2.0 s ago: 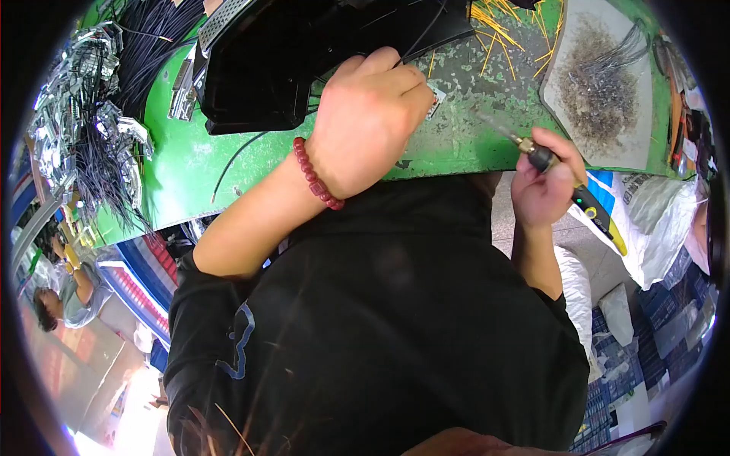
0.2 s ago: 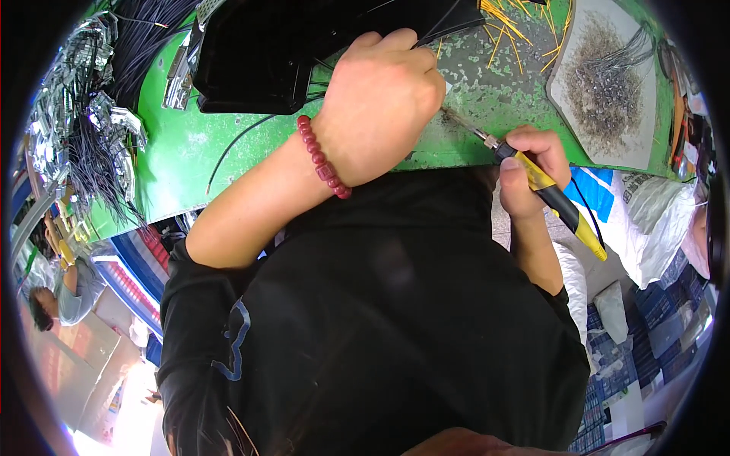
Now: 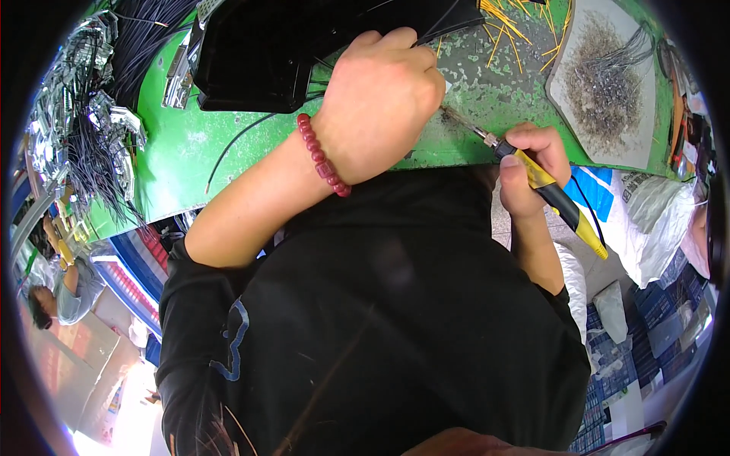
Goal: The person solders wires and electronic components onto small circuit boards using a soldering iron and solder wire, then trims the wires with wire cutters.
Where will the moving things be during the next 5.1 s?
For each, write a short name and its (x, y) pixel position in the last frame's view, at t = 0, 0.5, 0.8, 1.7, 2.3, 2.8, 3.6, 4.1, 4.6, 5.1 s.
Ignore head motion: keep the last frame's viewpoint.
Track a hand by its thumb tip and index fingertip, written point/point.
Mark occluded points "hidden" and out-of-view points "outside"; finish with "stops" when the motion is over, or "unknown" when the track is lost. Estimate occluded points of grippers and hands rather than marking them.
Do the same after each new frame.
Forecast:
yellow and black soldering iron: (528, 172) (539, 170) (538, 170) (541, 169) (507, 112) (544, 32) (636, 116) (564, 80) (652, 110) (546, 35)
black plastic housing: (314, 33) (314, 33) (314, 33) (314, 33) (314, 33) (314, 33) outside outside outside (186, 324)
small white circuit board with wires: (445, 91) (445, 91) (445, 91) (445, 91) (449, 88) (404, 12) (591, 32) hidden hidden hidden
chrome light piece with black wires: (179, 76) (179, 76) (179, 76) (179, 76) (179, 76) (179, 76) hidden hidden hidden (257, 281)
right hand: (501, 157)/(512, 139) (524, 161)/(528, 140) (524, 160)/(527, 140) (530, 160)/(534, 140) (464, 104)/(468, 87) (425, 17)/outside (604, 45)/(634, 49) (525, 19)/(534, 3) unknown

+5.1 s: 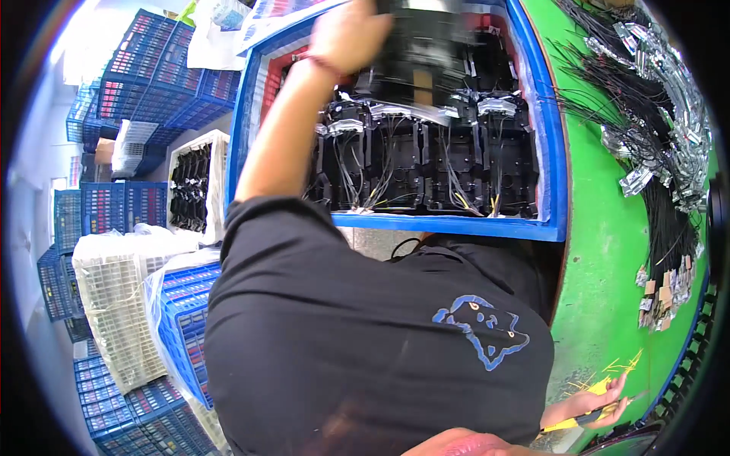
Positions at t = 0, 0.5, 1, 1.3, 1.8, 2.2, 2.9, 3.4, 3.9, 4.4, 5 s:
yellow and black soldering iron: (587, 416) (587, 399) (573, 399) (564, 401) (568, 403) (557, 408) (552, 405) (559, 399) (536, 438) outside (503, 454)
black plastic housing: (416, 55) (293, 165) (292, 159) hidden hidden hidden hidden hidden hidden hidden hidden
chrome light piece with black wires: (427, 167) (296, 126) hidden hidden hidden hidden hidden hidden hidden hidden hidden
small white circuit board with wires: hidden hidden hidden hidden hidden (567, 382) (558, 377) (573, 375) (576, 367) stops
tan-backed circuit board with black wire: hidden hidden hidden hidden (645, 324) (586, 385) (645, 392) hidden hidden hidden hidden
left hand: (388, 19)/outside (279, 169)/(274, 162) (280, 117)/(274, 111) (582, 142)/(590, 143) (631, 322)/(634, 326) (578, 345)/(584, 345) (666, 327)/(670, 329) (590, 313)/(596, 319) (583, 359)/(588, 360) (566, 384)/(570, 387) (586, 382)/(589, 385)
right hand: (621, 389)/(625, 394) (614, 369)/(621, 373) (585, 377)/(595, 382) (573, 382)/(580, 387) (571, 382)/(580, 390) (563, 383)/(574, 391) (558, 381)/(567, 392) (568, 377)/(577, 385) (547, 427)/(553, 429) outside/(513, 454) (515, 447)/(515, 451)

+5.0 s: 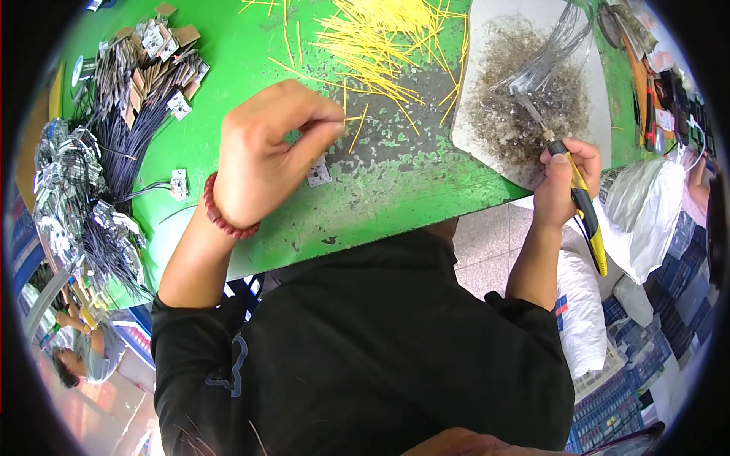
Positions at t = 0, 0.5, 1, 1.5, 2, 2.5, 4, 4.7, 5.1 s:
yellow and black soldering iron: (569, 174) (490, 204) (422, 215) (427, 216) (497, 199) (505, 197) (422, 223) (389, 192) (407, 176)
short yellow wire: (347, 119) (304, 188) (308, 182) (308, 179) hidden hidden hidden hidden (288, 196)
short yellow wire: (358, 129) (358, 129) (358, 129) (358, 129) (362, 128) (365, 128) (318, 182) (299, 198) (288, 207)
left hand: (334, 128)/(332, 120) (297, 191)/(291, 189) (306, 181)/(301, 184) (307, 180)/(301, 184) (368, 137)/(356, 128) (348, 111)/(346, 110) (314, 177)/(308, 184) (322, 187)/(312, 190) (141, 227)/(138, 226)
right hand: (556, 151)/(566, 141) (470, 211)/(485, 171) (395, 219)/(411, 186) (405, 218)/(422, 187) (482, 194)/(496, 175) (493, 190)/(501, 171) (395, 220)/(410, 195) (361, 164)/(340, 144) (378, 160)/(371, 130)

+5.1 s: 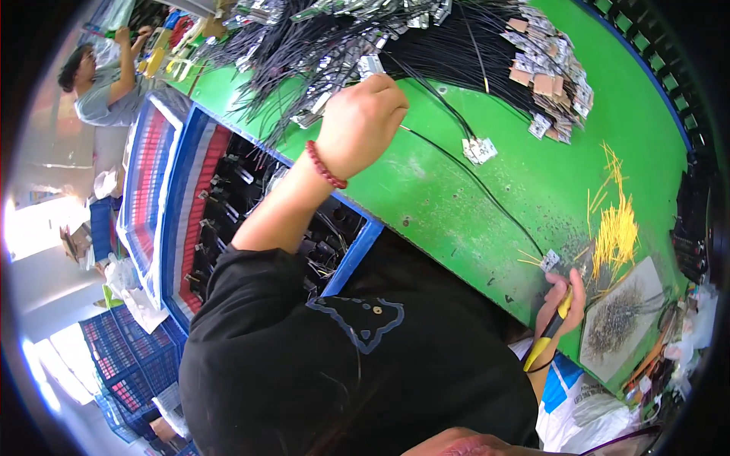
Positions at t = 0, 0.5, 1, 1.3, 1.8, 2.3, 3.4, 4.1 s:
yellow and black soldering iron: (563, 306) (562, 308) (653, 377) (665, 279) (604, 282) (584, 272) (577, 307) (573, 314)
chrome light piece with black wires: (370, 71) (390, 75) (532, 187) (651, 227) (590, 182) (466, 104) (457, 127) (457, 127)
left hand: (404, 112)/(405, 107) (371, 95)/(365, 92) (546, 205)/(568, 195) (637, 230)/(661, 261) (611, 167)/(621, 157) (461, 92)/(466, 82) (539, 263)/(545, 262) (544, 267)/(546, 267)
right hand: (559, 284)/(572, 270) (558, 285)/(571, 271) (653, 337)/(672, 334) (633, 243)/(677, 233) (579, 244)/(611, 251) (577, 252)/(586, 239) (557, 285)/(584, 283) (552, 288)/(579, 288)

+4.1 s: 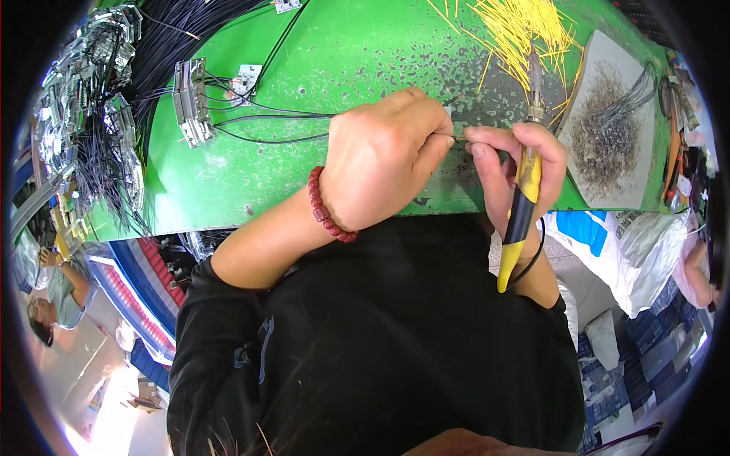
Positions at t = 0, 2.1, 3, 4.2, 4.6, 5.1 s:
yellow and black soldering iron: (528, 169) (569, 198) (542, 186) (553, 184) (525, 113) (541, 146)
left hand: (436, 134)/(437, 132) (433, 114)/(433, 110) (438, 118)/(436, 110) (437, 113)/(437, 110) (437, 112)/(438, 109) (450, 112)/(444, 108)
right hand: (474, 150)/(510, 127) (561, 184)/(564, 165) (519, 174)/(529, 157) (543, 172)/(549, 150) (485, 94)/(498, 62) (479, 116)/(512, 87)

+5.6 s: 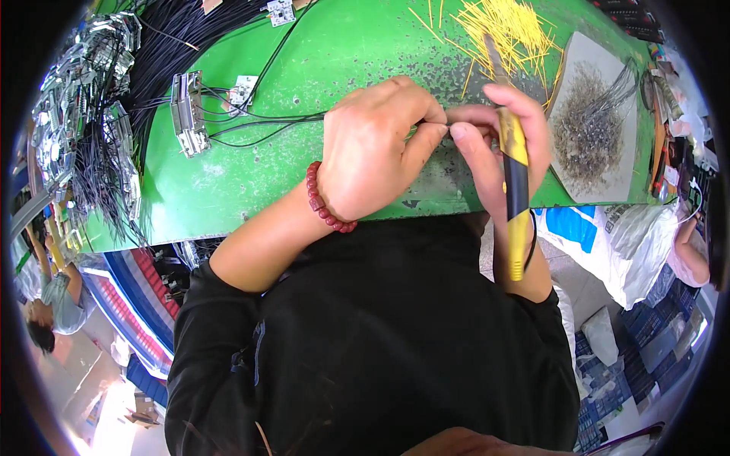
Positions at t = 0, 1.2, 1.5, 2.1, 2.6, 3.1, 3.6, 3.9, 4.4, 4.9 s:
yellow and black soldering iron: (512, 137) (530, 177) (536, 176) (529, 175) (540, 178) (538, 178) (533, 175) (536, 170) (504, 135) (519, 141)
left hand: (437, 127)/(429, 123) (425, 116)/(423, 117) (424, 115)/(424, 117) (424, 117)/(422, 116) (426, 112)/(421, 115) (401, 67)/(392, 60) (319, 16)/(307, 18) (390, 80)/(378, 62) (412, 118)/(405, 97) (418, 115)/(417, 93)
right hand: (458, 127)/(485, 92) (507, 166)/(516, 152) (516, 166)/(524, 152) (508, 165)/(517, 151) (523, 166)/(529, 152) (520, 166)/(530, 157) (514, 158)/(522, 144) (499, 145)/(500, 116) (427, 111)/(471, 70) (442, 109)/(494, 72)

